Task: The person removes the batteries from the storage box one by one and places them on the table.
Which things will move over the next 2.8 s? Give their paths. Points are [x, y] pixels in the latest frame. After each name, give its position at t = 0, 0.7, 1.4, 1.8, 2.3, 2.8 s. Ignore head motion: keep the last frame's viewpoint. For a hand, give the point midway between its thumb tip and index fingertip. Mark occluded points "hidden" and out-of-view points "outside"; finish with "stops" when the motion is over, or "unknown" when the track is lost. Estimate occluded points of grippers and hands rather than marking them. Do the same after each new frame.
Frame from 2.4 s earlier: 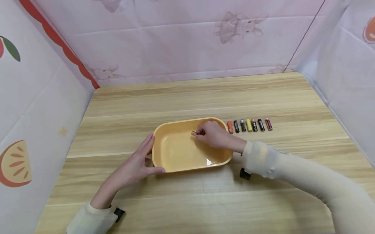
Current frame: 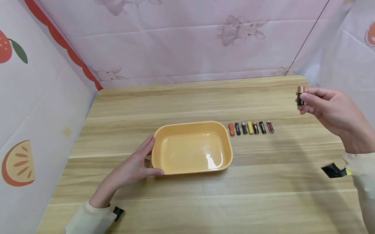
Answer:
black and copper battery: [301, 96] [291, 111] [281, 123] [278, 126] stops
right hand: [297, 97] [287, 111] [275, 123] stops

